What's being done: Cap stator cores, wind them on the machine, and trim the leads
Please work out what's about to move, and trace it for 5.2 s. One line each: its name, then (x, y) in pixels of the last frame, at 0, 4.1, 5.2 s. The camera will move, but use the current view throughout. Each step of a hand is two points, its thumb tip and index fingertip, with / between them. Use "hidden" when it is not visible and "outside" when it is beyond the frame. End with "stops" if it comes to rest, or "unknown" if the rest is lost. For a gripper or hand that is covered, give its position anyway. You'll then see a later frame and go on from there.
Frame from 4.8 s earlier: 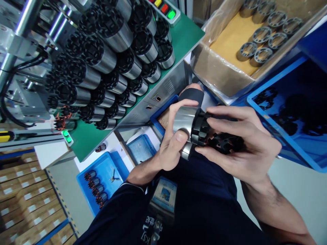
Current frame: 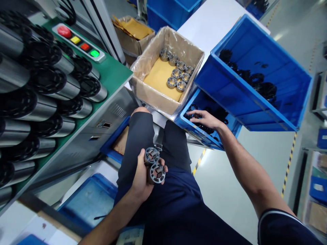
steel stator core: (152, 156) (121, 147) (87, 187)
steel stator core: (157, 174) (139, 167) (121, 178)
left hand: (146, 151)/(159, 154) (76, 151)/(133, 145) (31, 178)/(97, 149)

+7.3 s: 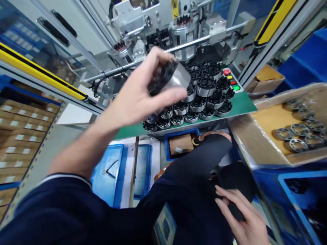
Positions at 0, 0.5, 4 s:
steel stator core: (173, 78) (172, 71) hidden
left hand: (198, 141)/(204, 136) (175, 69)/(170, 65) (278, 128)/(265, 113)
right hand: (218, 199)/(215, 190) (212, 204)/(209, 191) outside

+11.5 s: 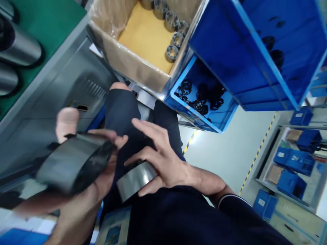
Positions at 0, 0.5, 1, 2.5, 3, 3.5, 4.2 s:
steel stator core: (76, 164) (145, 138) (146, 141) hidden hidden (117, 154) (126, 152)
steel stator core: (137, 180) (149, 159) (150, 161) hidden hidden (115, 186) (124, 185)
black plastic end cap: hidden hidden hidden (122, 154) (124, 152) (134, 151) (131, 157)
black plastic end cap: hidden hidden hidden (146, 186) (148, 183) (155, 175) (145, 180)
left hand: (102, 153)/(71, 134) (138, 134)/(155, 136) (138, 138)/(154, 145) unknown
right hand: (124, 202)/(125, 159) (188, 85)/(187, 82) (188, 86)/(192, 85) (133, 170)/(114, 165) (130, 174)/(117, 147) (135, 174)/(129, 142) (127, 180)/(127, 150)

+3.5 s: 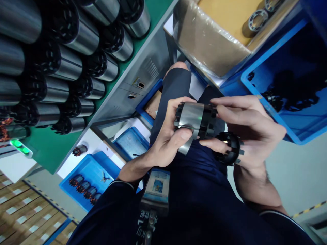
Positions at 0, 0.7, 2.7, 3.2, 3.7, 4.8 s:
steel stator core: (192, 119) (197, 121) (179, 104) (187, 109) (199, 115) outside
steel stator core: (185, 145) (190, 147) (178, 135) (178, 136) (191, 152) hidden
black plastic end cap: (208, 121) (211, 124) (189, 105) (198, 110) (213, 119) hidden
black plastic end cap: (229, 148) (223, 148) (188, 136) (187, 136) (203, 153) hidden
left hand: (184, 126)/(192, 102) (190, 126)/(198, 104) (171, 95)/(175, 106) unknown
right hand: (195, 144)/(219, 108) (194, 145)/(219, 113) (185, 151)/(192, 129) (187, 157)/(185, 132) (214, 149)/(214, 75) (198, 138)/(188, 131)

